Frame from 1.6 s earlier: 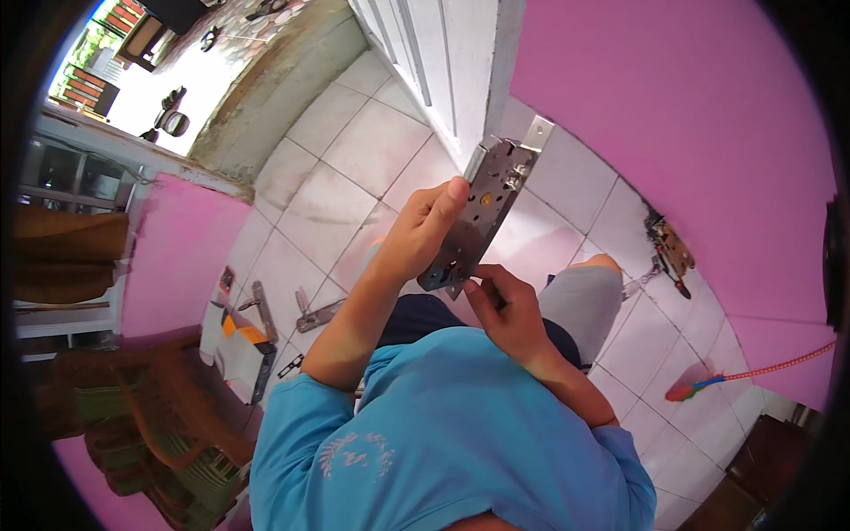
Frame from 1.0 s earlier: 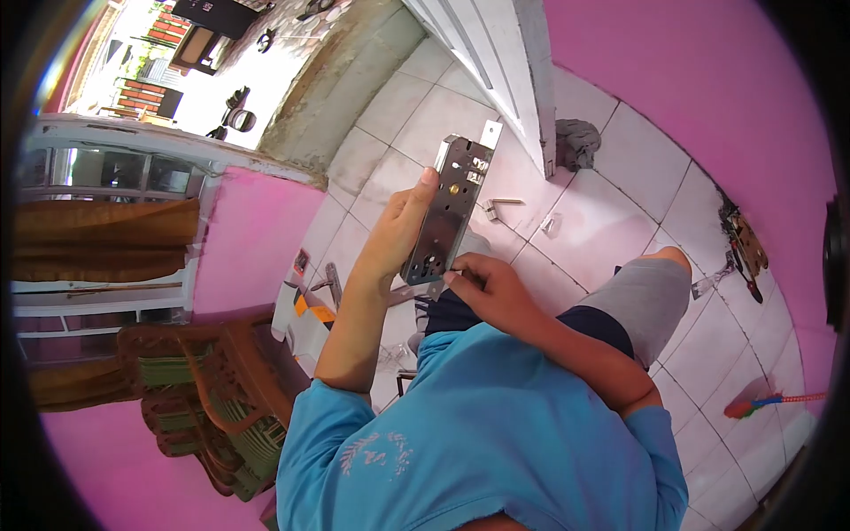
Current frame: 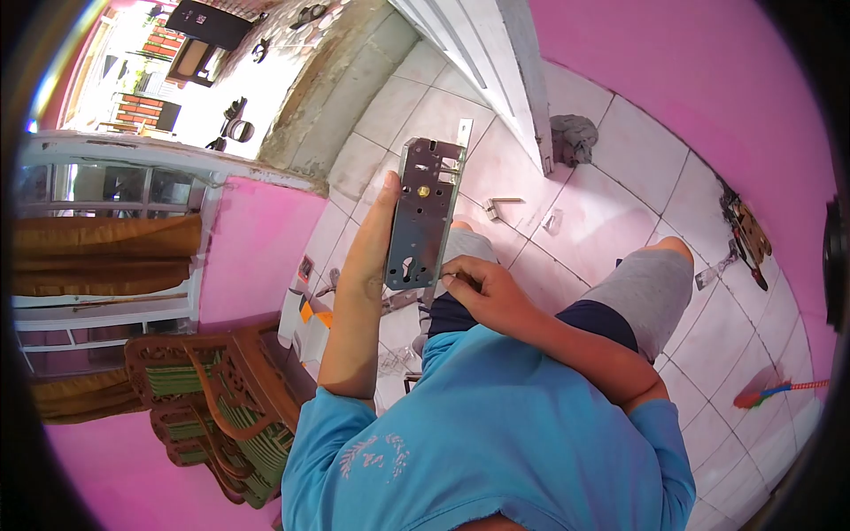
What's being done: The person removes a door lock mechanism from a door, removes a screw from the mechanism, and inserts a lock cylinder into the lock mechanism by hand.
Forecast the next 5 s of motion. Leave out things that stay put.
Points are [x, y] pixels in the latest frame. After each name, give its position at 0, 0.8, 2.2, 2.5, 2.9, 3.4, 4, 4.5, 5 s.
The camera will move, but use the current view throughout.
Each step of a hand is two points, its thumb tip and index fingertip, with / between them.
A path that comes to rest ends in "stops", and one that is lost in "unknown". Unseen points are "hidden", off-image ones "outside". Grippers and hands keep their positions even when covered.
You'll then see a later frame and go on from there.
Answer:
left hand: [386, 172]/[436, 189] [374, 169]/[433, 179] [386, 168]/[462, 172] [388, 174]/[460, 173] [394, 177]/[464, 177] [394, 177]/[470, 179] [397, 179]/[466, 178] [405, 184]/[465, 180] [403, 187]/[468, 181]
right hand: [449, 282]/[442, 282] [446, 278]/[444, 280] [496, 238]/[486, 249] [495, 236]/[486, 247] [493, 236]/[486, 244] [495, 233]/[495, 234] [489, 243]/[491, 233] stops

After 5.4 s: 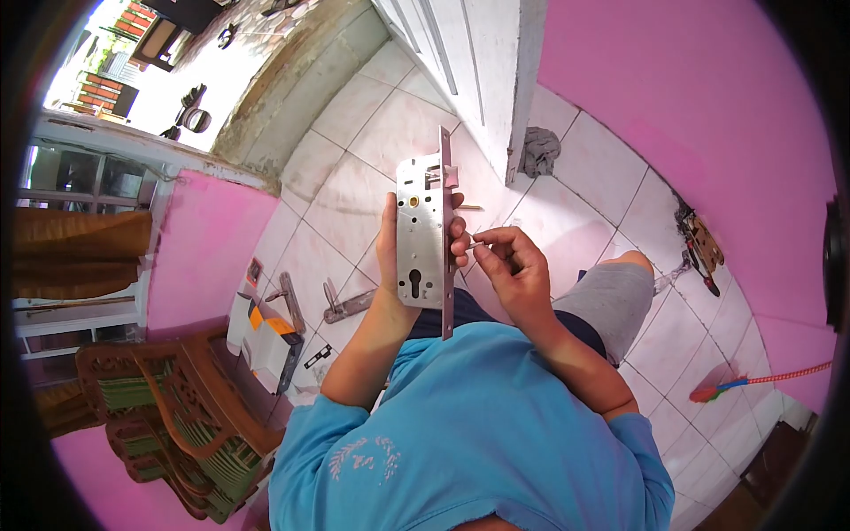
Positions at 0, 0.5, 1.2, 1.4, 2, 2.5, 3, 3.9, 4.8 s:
metal mortise lock body: [421, 231] [422, 231] [426, 227] [429, 226] [433, 225] [419, 224] [448, 228] [448, 228] [419, 218]
metal screws: [474, 244] [475, 243] [482, 240] [484, 240] [489, 238] [515, 250] hidden hidden hidden
left hand: [392, 193]/[461, 192] [389, 196]/[460, 194] [394, 194]/[462, 191] [400, 193]/[464, 191] [400, 192]/[468, 191] [390, 193]/[451, 186] [425, 198]/[477, 190] [415, 191]/[481, 193] [375, 185]/[450, 181]
right hand: [480, 250]/[480, 243] [485, 244]/[478, 236] [482, 244]/[473, 235] [483, 240]/[475, 228] [498, 242]/[492, 231] [528, 236]/[507, 224] [525, 247]/[516, 246] [501, 240]/[494, 253] [513, 253]/[519, 258]

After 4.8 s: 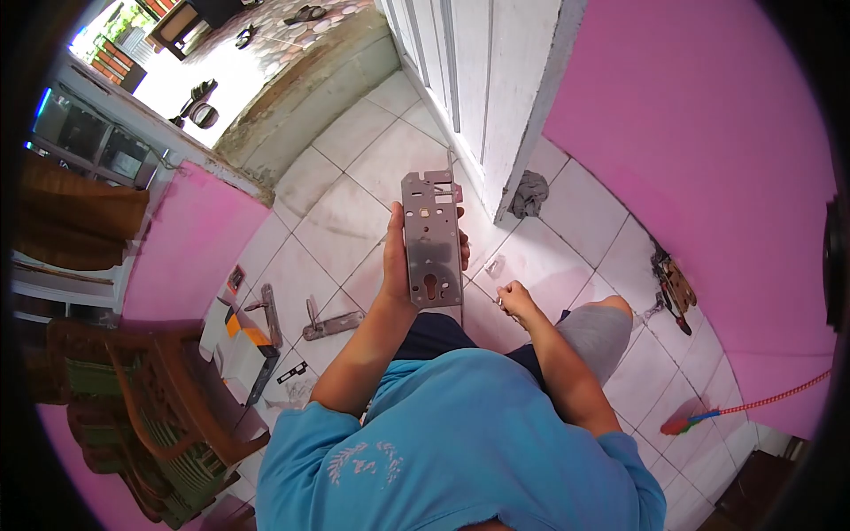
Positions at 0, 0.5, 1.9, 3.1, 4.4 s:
metal mortise lock body: [432, 239] [417, 241] [430, 238] [446, 214] [510, 123]
left hand: [395, 204]/[462, 209] [392, 209]/[450, 204] [392, 204]/[462, 209] [399, 178]/[479, 182] [456, 63]/[513, 87]
right hand: [498, 286]/[503, 291] [497, 278]/[500, 283] [489, 276]/[492, 285] [485, 275]/[487, 284] [537, 266]/[523, 267]

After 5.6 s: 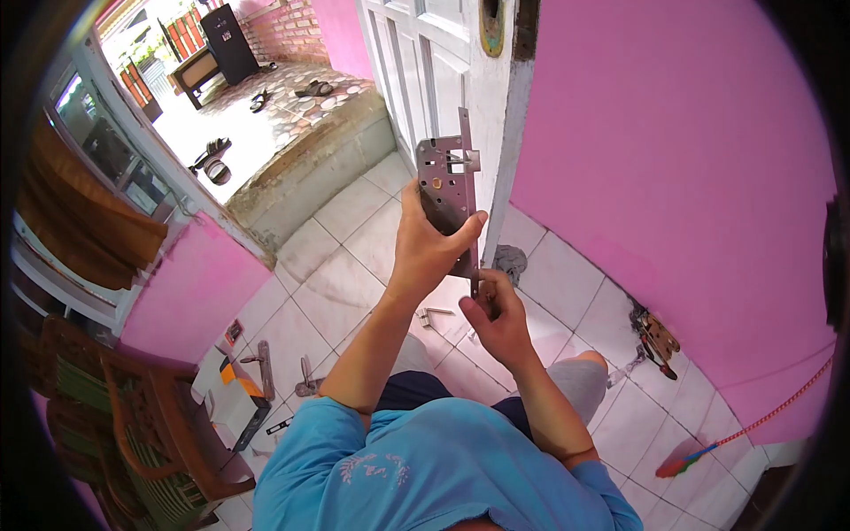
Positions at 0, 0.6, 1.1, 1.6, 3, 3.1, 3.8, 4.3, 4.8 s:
metal mortise lock body: [449, 206] [450, 211] [446, 217] [445, 227] [436, 230] [434, 230] [434, 241] [395, 263] [376, 273]
metal screws: hidden hidden hidden hidden hidden hidden [499, 329] [526, 336] [534, 304]
left hand: [486, 218]/[442, 182] [444, 201]/[440, 186] [431, 205]/[435, 187] [426, 212]/[445, 198] [446, 235]/[445, 206] [445, 234]/[444, 206] [442, 241]/[444, 218] [396, 256]/[402, 239] [376, 266]/[382, 255]
right hand: [470, 295]/[473, 280] [481, 289]/[473, 280] [475, 299]/[475, 289] [454, 318]/[474, 307] [471, 317]/[470, 309] [478, 315]/[478, 305] [510, 317]/[496, 310] [532, 325]/[526, 320] [534, 286]/[534, 285]

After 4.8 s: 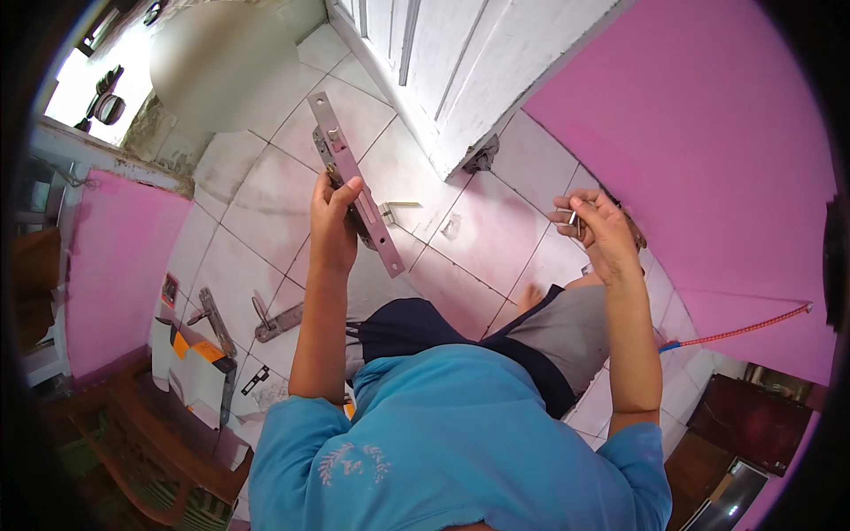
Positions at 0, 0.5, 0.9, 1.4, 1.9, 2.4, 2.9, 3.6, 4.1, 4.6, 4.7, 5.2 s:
metal mortise lock body: [351, 186] [457, 200] [444, 160] [422, 209] [453, 189] [484, 187] [514, 181] [494, 187] [484, 188] [503, 182] [523, 183] [541, 186]
metal screws: [575, 220] [564, 201] [529, 210] [519, 214] [581, 226] hidden hidden hidden hidden hidden hidden hidden
left hand: [355, 178]/[353, 157] [468, 193]/[456, 168] [452, 153]/[435, 133] [427, 202]/[411, 185] [459, 184]/[446, 175] [517, 187]/[479, 182] [497, 185]/[495, 167] [466, 187]/[495, 160] [452, 188]/[482, 162] [469, 184]/[500, 162] [490, 183]/[516, 165] [512, 182]/[526, 171]
right hand: [578, 199]/[572, 195] [567, 185]/[556, 184] [522, 196]/[511, 195] [509, 205]/[505, 205] [574, 207]/[570, 213] [535, 228]/[534, 213] [547, 226]/[547, 221] [530, 234]/[531, 223] [523, 232]/[522, 225] [537, 209]/[527, 216] [554, 190]/[534, 205] [566, 184]/[544, 180]

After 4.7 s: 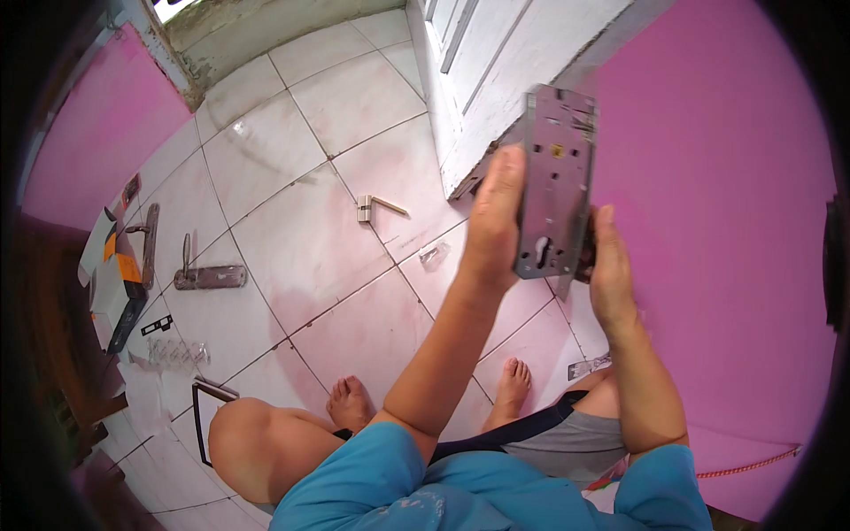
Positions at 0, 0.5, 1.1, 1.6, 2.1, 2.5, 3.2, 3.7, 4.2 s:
metal mortise lock body: [555, 183] [581, 196] [626, 204] [608, 198] [597, 205] [641, 191] [665, 185] [665, 181] [659, 178]
silver lock cylinder: [364, 208] [364, 208] [364, 208] [363, 211] [357, 207] [462, 152] [620, 220] stops
left hand: [505, 156]/[553, 149] [542, 163]/[566, 159] [377, 191]/[356, 185] [376, 216]/[354, 212] [365, 212]/[349, 210] [466, 163]/[450, 144] [609, 241]/[598, 184] [609, 248]/[608, 201] [603, 243]/[611, 198]
right hand: [598, 212]/[559, 231] [619, 207]/[583, 199] [657, 230]/[623, 209] [640, 222]/[604, 208] [629, 222]/[596, 225] [670, 211]/[642, 221] [688, 206]/[664, 224] [686, 204]/[665, 222] [678, 201]/[660, 219]

